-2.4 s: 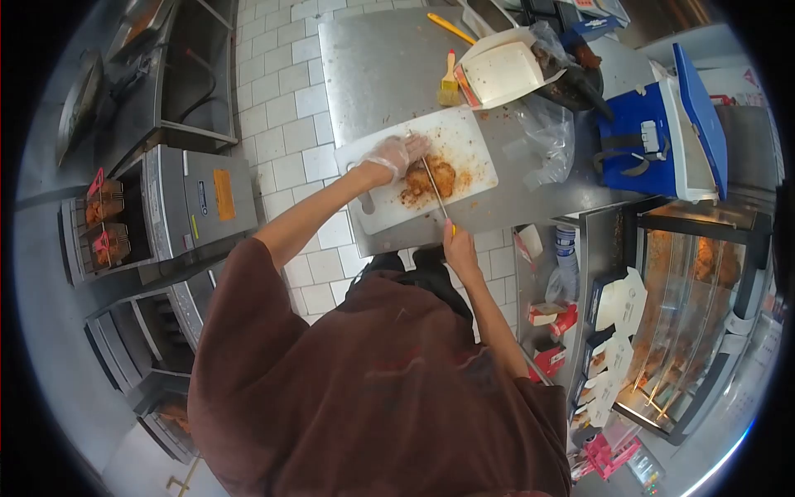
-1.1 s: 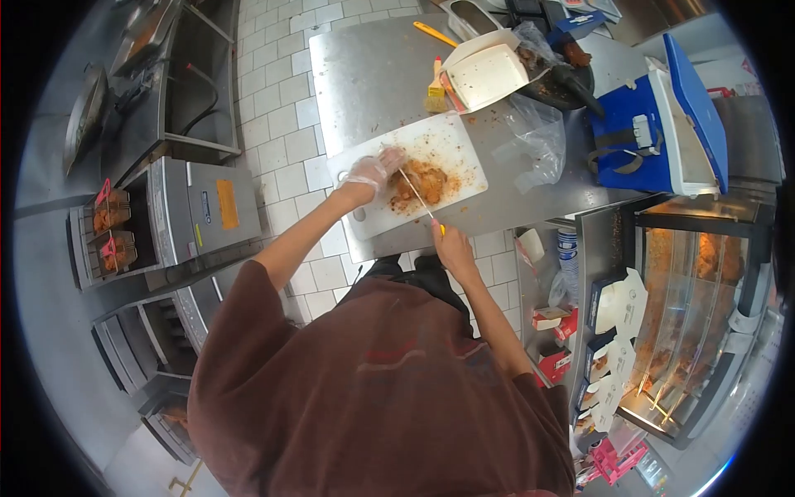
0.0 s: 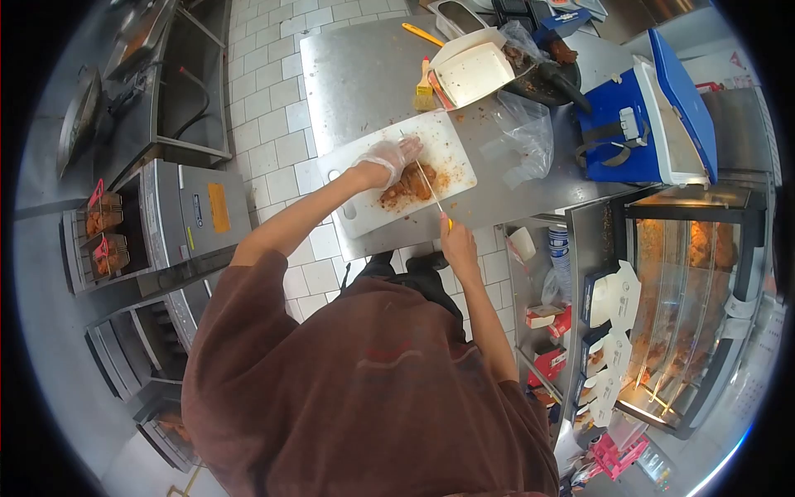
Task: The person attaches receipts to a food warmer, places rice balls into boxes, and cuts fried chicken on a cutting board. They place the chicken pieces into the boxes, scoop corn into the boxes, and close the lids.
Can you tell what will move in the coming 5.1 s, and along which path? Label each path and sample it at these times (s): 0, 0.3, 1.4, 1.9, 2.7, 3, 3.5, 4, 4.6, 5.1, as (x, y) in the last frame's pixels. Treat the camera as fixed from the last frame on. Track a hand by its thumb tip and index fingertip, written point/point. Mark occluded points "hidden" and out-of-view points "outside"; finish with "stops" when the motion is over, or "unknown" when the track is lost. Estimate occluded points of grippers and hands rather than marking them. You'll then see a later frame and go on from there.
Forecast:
yellow-handled knife: (436, 198) (437, 172) (447, 174) (451, 184) stops
sliced fried chicken: (410, 185) (411, 181) (404, 178) (409, 179) (563, 224) (600, 308) (598, 315) stops
left hand: (395, 166)/(418, 147) (407, 170)/(400, 149) (421, 188)/(412, 158) (422, 191)/(423, 173) (584, 246)/(588, 232) (605, 324)/(616, 316) (614, 281)/(599, 252) (549, 316)/(550, 293) (571, 258)/(569, 254) (643, 380)/(664, 367)
right hand: (445, 215)/(451, 231) (453, 215)/(452, 229) (456, 217)/(467, 205) (483, 286)/(487, 283) (516, 338)/(513, 336) (520, 367)/(518, 364) (590, 300)/(615, 300) (511, 202)/(522, 194) (528, 311)/(535, 301) (497, 377)/(496, 374)

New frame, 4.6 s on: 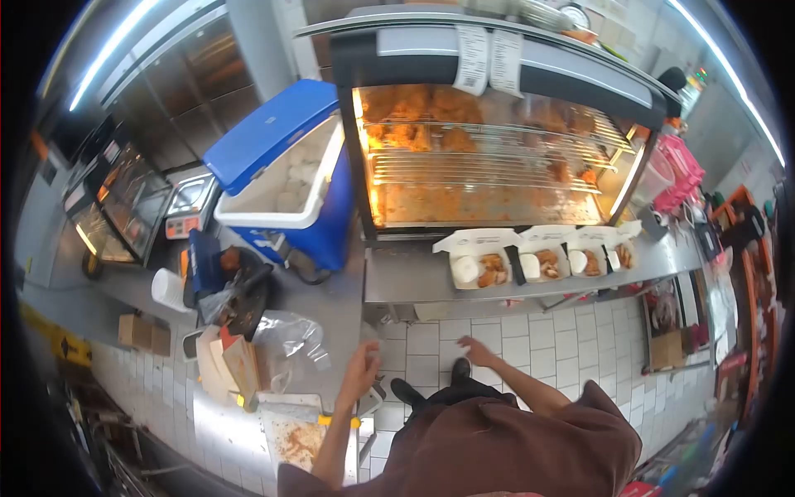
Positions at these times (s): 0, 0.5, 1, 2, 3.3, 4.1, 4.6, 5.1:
sliding glass warmer door: (441, 155) (472, 161) (550, 160) (576, 169) stops
long paper receipt: (506, 62) (506, 62) (506, 62) (524, 70) (660, 243) (668, 229) (659, 234) (661, 231)
left hand: (377, 354)/(377, 350) (579, 206)/(566, 174) (627, 213)/(610, 182) (453, 110)/(446, 106) (639, 295)/(633, 292) (640, 227)/(636, 216) (639, 234)/(633, 229) (636, 235)/(629, 233)
right hand: (465, 354)/(457, 345) (546, 371)/(545, 369) (555, 350)/(551, 352) (524, 83)/(527, 75) (640, 258)/(644, 253) (639, 302)/(637, 305) (642, 259)/(644, 249) (649, 238)/(649, 237)

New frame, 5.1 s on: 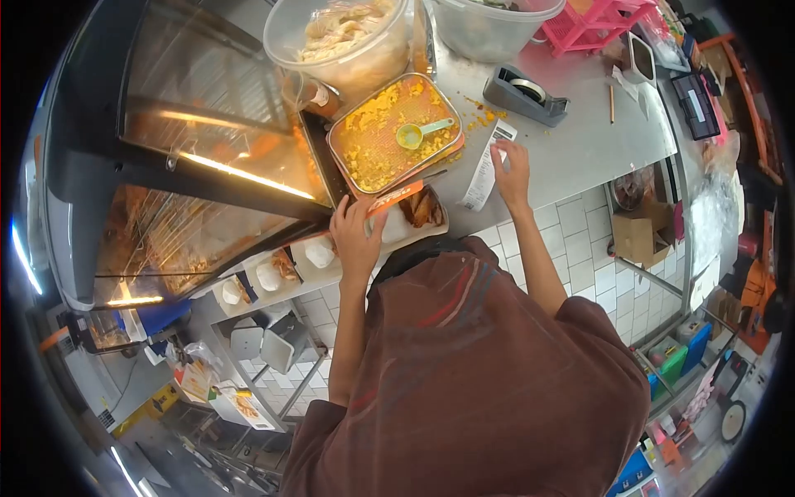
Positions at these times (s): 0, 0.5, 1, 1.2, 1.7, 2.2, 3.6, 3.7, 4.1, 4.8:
takeout box with orange lid: (405, 211) (407, 210) (417, 201) stops
green plastic scoop: (415, 134) (414, 135) (412, 96) (402, 89) (378, 106) (391, 98) (367, 153) (375, 119) (385, 130) (367, 158)
left hand: (383, 213)/(375, 205) (396, 227)/(385, 195) (402, 209)/(381, 188) (409, 208)/(386, 191) (401, 210)/(375, 195) (404, 203)/(372, 188) (405, 206)/(371, 189) (405, 205)/(371, 188) (399, 206)/(375, 190) (398, 207)/(376, 189)
right hand: (492, 153)/(494, 149) (446, 132)/(440, 125) (415, 111)/(418, 115) (392, 110)/(395, 107) (379, 126)/(382, 126) (385, 125)/(385, 120) (378, 163)/(380, 159) (387, 140)/(388, 136) (404, 151)/(400, 145) (381, 154)/(385, 166)

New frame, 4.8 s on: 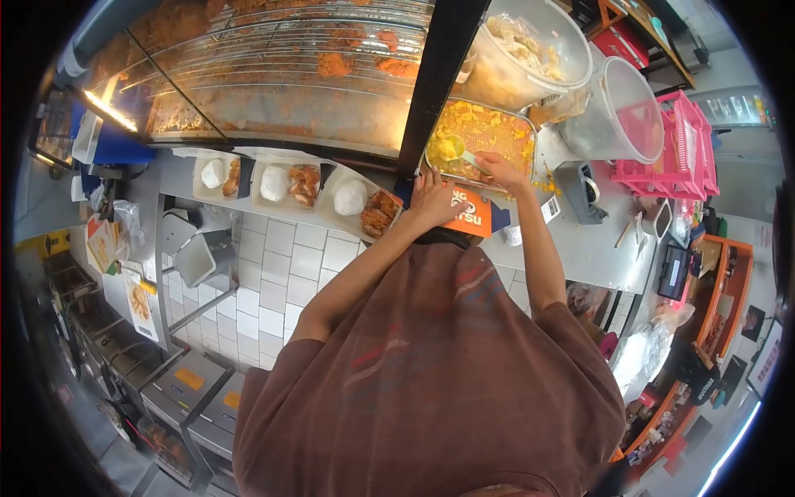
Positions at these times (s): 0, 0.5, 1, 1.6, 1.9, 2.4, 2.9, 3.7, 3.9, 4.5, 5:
green plastic scoop: (453, 149) (480, 166) (443, 153) (442, 157) (474, 144) (474, 165) (446, 150) (483, 250) (486, 244) (475, 215) (474, 224)
left hand: (466, 206)/(451, 179) (465, 205)/(451, 180) (466, 207)/(448, 179) (467, 207)/(452, 179) (465, 209)/(459, 183) (469, 209)/(468, 183) (471, 201)/(465, 177) (433, 206)/(445, 188) (427, 217)/(439, 202) (374, 243)/(381, 236) (447, 211)/(453, 200)
right hand: (477, 157)/(472, 168) (499, 183)/(499, 181) (460, 161)/(462, 171) (458, 167)/(460, 167) (491, 158)/(487, 159) (490, 186)/(491, 180) (465, 163)/(462, 172) (486, 274)/(480, 275) (485, 268)/(477, 266) (466, 235)/(469, 231) (476, 245)/(469, 244)

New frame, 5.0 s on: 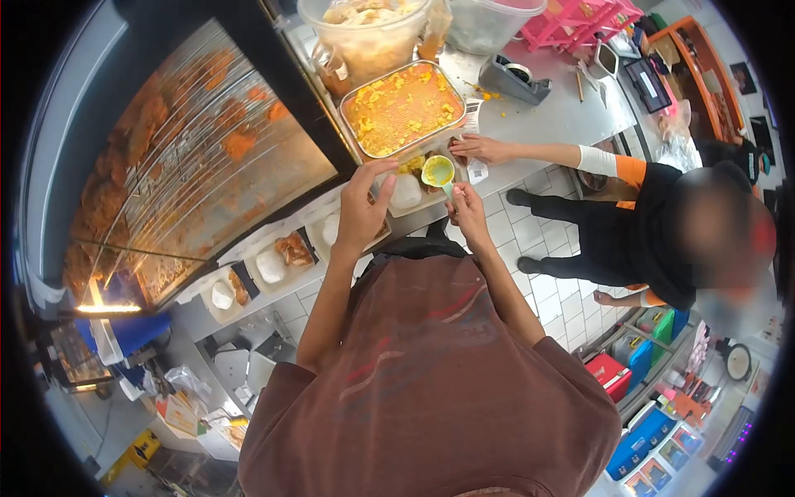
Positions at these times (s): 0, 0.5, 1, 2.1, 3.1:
green plastic scoop: (439, 174) (498, 105) (441, 82) (438, 103) (438, 103)
left hand: (396, 180)/(395, 167) (432, 158)/(421, 159) (429, 172)/(410, 152) (449, 175)/(435, 161) (455, 182)/(438, 162)
right hand: (454, 188)/(448, 192) (510, 125)/(503, 125) (454, 100)/(455, 93) (458, 97)/(451, 97) (465, 95)/(455, 99)

